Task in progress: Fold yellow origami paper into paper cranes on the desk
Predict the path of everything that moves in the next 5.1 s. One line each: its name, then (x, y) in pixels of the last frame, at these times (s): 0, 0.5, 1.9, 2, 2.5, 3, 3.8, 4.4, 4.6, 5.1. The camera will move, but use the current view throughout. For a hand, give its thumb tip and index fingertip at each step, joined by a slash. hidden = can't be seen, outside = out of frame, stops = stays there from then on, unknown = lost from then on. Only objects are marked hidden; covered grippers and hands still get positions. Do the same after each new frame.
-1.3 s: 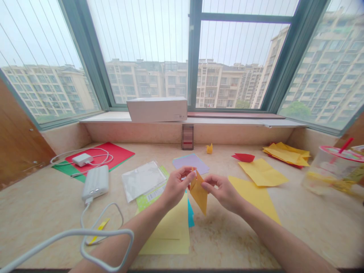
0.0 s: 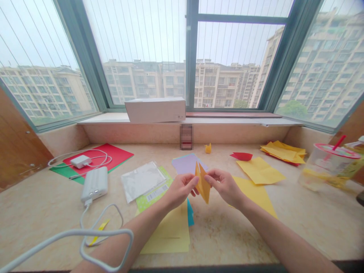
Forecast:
partly folded yellow origami paper: (202, 183) (202, 182) (198, 176) (198, 176) (197, 175) (201, 175) (199, 180) (200, 180) (200, 180) (201, 176)
left hand: (200, 177)/(203, 183) (203, 181)/(205, 184) (197, 175)/(199, 178) (197, 175)/(199, 177) (197, 175)/(199, 177) (199, 177)/(200, 170) (199, 176)/(196, 173) (201, 177)/(199, 179) (201, 177)/(199, 180) (196, 172)/(199, 174)
right hand: (204, 177)/(204, 180) (205, 175)/(204, 178) (206, 179)/(201, 174) (206, 179)/(202, 175) (205, 181)/(199, 178) (207, 176)/(203, 178) (205, 179)/(203, 175) (207, 177)/(206, 167) (206, 177)/(204, 168) (209, 177)/(207, 179)

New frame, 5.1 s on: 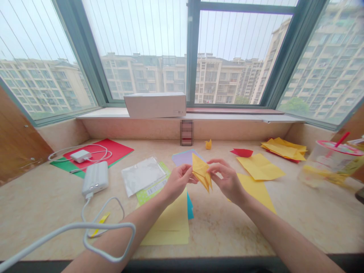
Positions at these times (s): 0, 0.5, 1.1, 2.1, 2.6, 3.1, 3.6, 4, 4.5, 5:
partly folded yellow origami paper: (201, 171) (199, 173) (202, 179) (202, 175) (204, 171) (199, 176) (199, 173) (200, 177) (201, 179) (199, 174)
left hand: (196, 167)/(199, 170) (204, 176)/(203, 171) (203, 175)/(200, 171) (197, 168)/(201, 168) (203, 177)/(198, 168) (201, 175)/(201, 171) (199, 171)/(196, 180) (199, 172)/(200, 179) (200, 172)/(199, 178) (196, 168)/(195, 170)
right hand: (209, 172)/(207, 174) (209, 173)/(205, 173) (207, 175)/(206, 174) (208, 172)/(203, 169) (208, 168)/(207, 171) (207, 170)/(201, 169) (203, 175)/(201, 176) (203, 175)/(203, 178) (202, 176)/(203, 182) (205, 172)/(202, 168)

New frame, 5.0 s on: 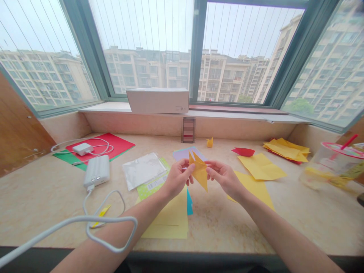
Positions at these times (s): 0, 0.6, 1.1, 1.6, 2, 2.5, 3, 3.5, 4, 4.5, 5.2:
partly folded yellow origami paper: (200, 171) (203, 177) (201, 171) (199, 176) (199, 177) (189, 176) (196, 175) (196, 174) stops
left hand: (197, 165)/(196, 167) (198, 166)/(196, 165) (191, 169)/(191, 160) (191, 178)/(195, 170) (195, 181)/(195, 166) (196, 176)/(186, 156) (195, 173)/(194, 160) (195, 172)/(194, 175) (193, 170)/(195, 166) (192, 169)/(194, 165) (193, 170)/(197, 168)
right hand: (206, 169)/(203, 165) (205, 173)/(204, 173) (206, 166)/(205, 165) (202, 168)/(201, 168) (200, 172)/(199, 171) (195, 182)/(192, 172) (200, 173)/(196, 172) (201, 170)/(201, 174) (201, 170)/(201, 171) (201, 171)/(201, 168) (202, 169)/(202, 167)

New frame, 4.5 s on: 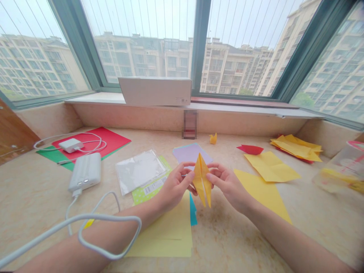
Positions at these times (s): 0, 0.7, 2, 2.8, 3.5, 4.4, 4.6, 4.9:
partly folded yellow origami paper: (202, 179) (203, 177) (203, 174) (207, 164) (200, 179) (207, 179) stops
left hand: (197, 172)/(198, 166) (197, 174)/(202, 170) (203, 179)/(205, 179) (191, 165)/(189, 165) (201, 177)/(202, 180) (204, 182)/(204, 179) (200, 179)/(201, 173) (201, 179)/(201, 178)
right hand: (206, 174)/(205, 170) (208, 172)/(207, 168) (209, 170)/(207, 173) (210, 169)/(207, 167) (207, 175)/(201, 172) (202, 179)/(200, 175) (203, 181)/(198, 175) (206, 182)/(199, 173)

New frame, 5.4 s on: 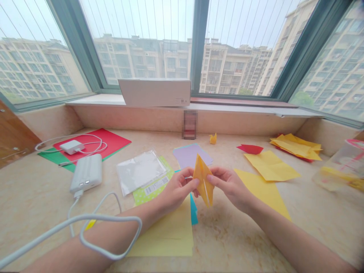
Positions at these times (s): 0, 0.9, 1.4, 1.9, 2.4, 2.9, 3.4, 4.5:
left hand: (203, 181)/(203, 180) (200, 181)/(205, 179) (202, 181)/(204, 172) (201, 185)/(203, 166) (203, 179)/(200, 187) (202, 178)/(200, 178) (206, 186)/(202, 170) (205, 184)/(199, 168)
right hand: (208, 177)/(203, 178) (212, 175)/(208, 174) (208, 178)/(204, 176) (205, 184)/(200, 171) (205, 179)/(202, 182) (208, 177)/(208, 168) (208, 177)/(205, 166) (207, 181)/(203, 172)

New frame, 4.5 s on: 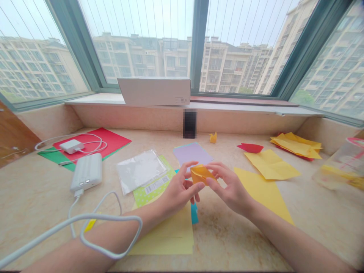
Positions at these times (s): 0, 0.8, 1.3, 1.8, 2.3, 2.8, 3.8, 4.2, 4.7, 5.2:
partly folded yellow origami paper: (201, 174) (204, 178) (204, 180) (205, 180) (206, 180) (202, 178) (201, 184) (199, 188) (204, 187) (203, 177)
left hand: (205, 182)/(199, 166) (205, 185)/(202, 177) (208, 184)/(206, 187) (211, 190)/(210, 187) (204, 183)/(205, 173) (202, 181)/(204, 175) (202, 179)/(206, 179) (202, 179)/(202, 177) (210, 184)/(211, 192) (204, 177)/(210, 178)
right hand: (208, 179)/(203, 170) (210, 173)/(207, 176) (205, 178)/(203, 175) (207, 179)/(211, 162) (208, 179)/(217, 169) (207, 176)/(206, 177) (207, 178)/(207, 178) (205, 178)/(202, 178) (209, 172)/(207, 173) (207, 175)/(207, 164)

